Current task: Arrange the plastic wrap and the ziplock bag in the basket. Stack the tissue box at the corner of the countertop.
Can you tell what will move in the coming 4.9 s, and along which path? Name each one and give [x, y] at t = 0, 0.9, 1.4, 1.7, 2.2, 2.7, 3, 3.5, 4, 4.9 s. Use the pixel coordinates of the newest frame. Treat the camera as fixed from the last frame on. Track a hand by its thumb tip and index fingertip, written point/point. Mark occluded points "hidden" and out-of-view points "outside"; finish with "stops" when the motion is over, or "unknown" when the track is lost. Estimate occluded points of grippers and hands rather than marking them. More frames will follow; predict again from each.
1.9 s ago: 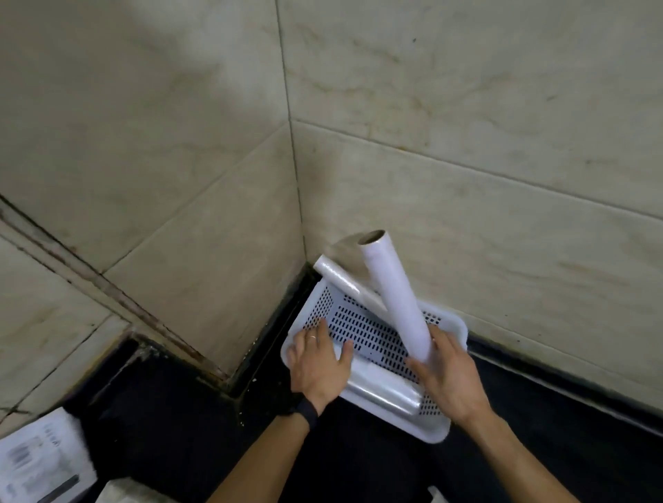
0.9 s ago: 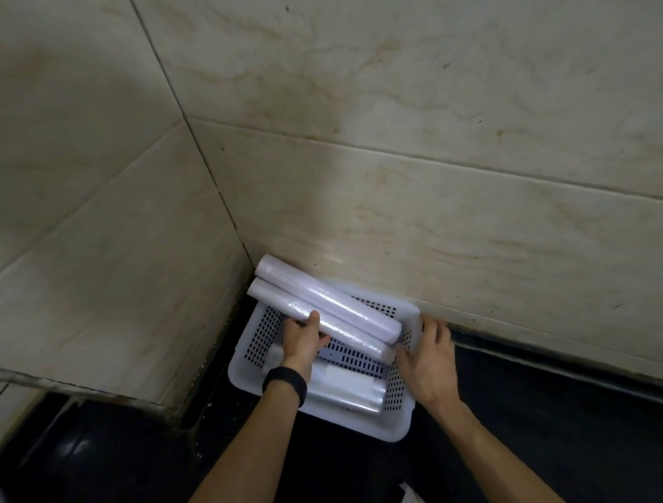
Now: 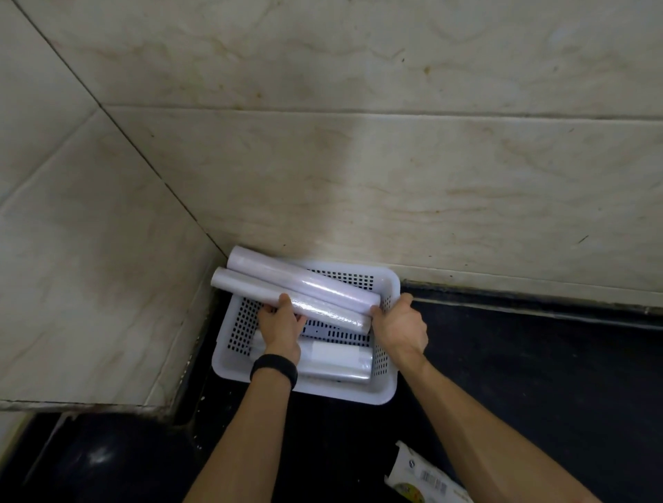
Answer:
small clear ziplock bag bundle: [258, 344] [258, 344] [279, 353] [279, 355] [229, 321] [222, 338] [281, 353] [296, 353] [300, 355] [284, 350]
white ziplock bag bundle: [335, 361] [335, 361] [322, 359] [321, 361] [299, 358] [276, 352] [290, 362] stops
left hand: [287, 297]/[282, 297] [268, 337]/[272, 323] [274, 354]/[283, 335] [273, 348]/[275, 343] [201, 326]/[208, 320] [197, 349]/[207, 342] [257, 343]/[255, 349] [275, 350]/[285, 326] [284, 348]/[299, 331] outside/[190, 500]
right hand: [377, 304]/[397, 308] [369, 334]/[380, 306] [348, 364]/[346, 345] [354, 366]/[347, 353] [323, 367]/[317, 342] [293, 359]/[292, 332] [365, 365]/[361, 343] [371, 367]/[367, 354] [365, 367]/[363, 365] [305, 497]/[298, 443]

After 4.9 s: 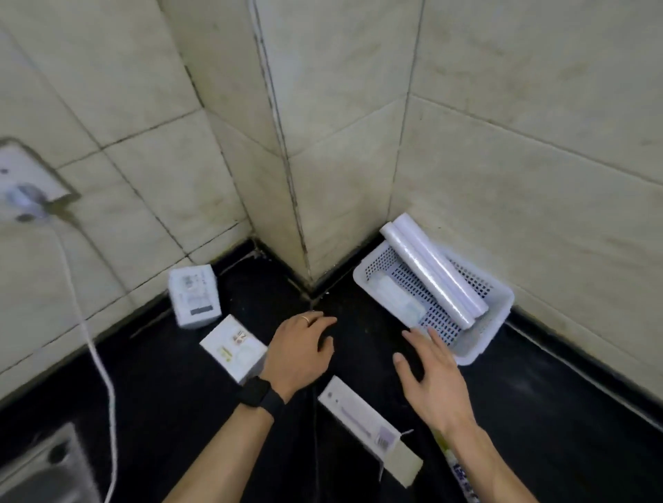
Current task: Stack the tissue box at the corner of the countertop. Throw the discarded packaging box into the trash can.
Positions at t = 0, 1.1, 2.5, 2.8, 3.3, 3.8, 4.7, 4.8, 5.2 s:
white printed tissue box: [235, 347] [244, 346] [259, 274] stops
white soft tissue pack with barcode: [194, 296] [194, 296] [217, 298] [216, 305] [242, 251] [246, 252] stops
printed plastic wrap packaging: [459, 472] [459, 472] [459, 472] [459, 472] [459, 472] [459, 472] [459, 472] [459, 472] [480, 490]
left hand: [329, 336]/[333, 316] [207, 410]/[202, 385] [211, 320]/[223, 321] [220, 319]/[217, 316] [221, 343]/[203, 321] [219, 345]/[204, 321] [263, 355]/[265, 325] [288, 370]/[292, 337] [351, 433]/[379, 392]
right hand: [398, 354]/[404, 331] [229, 380]/[245, 340] [217, 295]/[214, 302] [214, 307]/[215, 304] [238, 265]/[257, 244] [246, 277]/[258, 249] [307, 386]/[313, 360] [336, 413]/[341, 385] outside/[488, 472]

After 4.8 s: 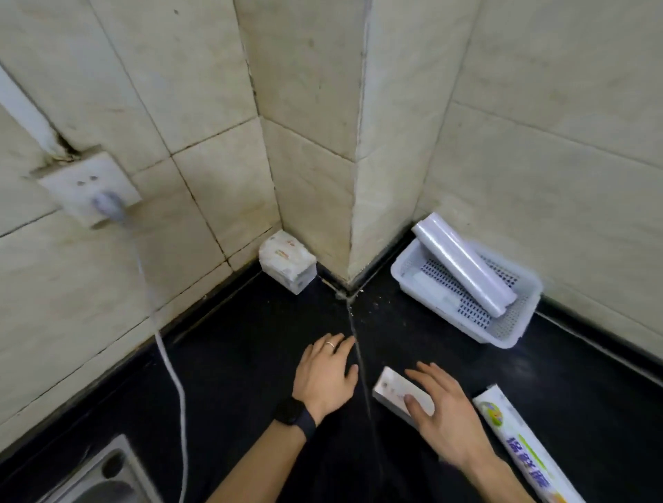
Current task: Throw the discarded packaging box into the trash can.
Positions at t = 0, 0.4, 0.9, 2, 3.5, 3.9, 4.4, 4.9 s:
open white and lilac carton: [406, 399] [423, 416] [412, 411] outside hidden hidden hidden hidden
printed plastic wrap packaging: [528, 452] [564, 468] [566, 477] hidden hidden hidden hidden hidden
left hand: [356, 361]/[353, 330] [414, 417]/[434, 378] [425, 419]/[437, 395] outside unknown
right hand: [407, 397]/[406, 372] [524, 473]/[542, 442] outside/[561, 466] unknown

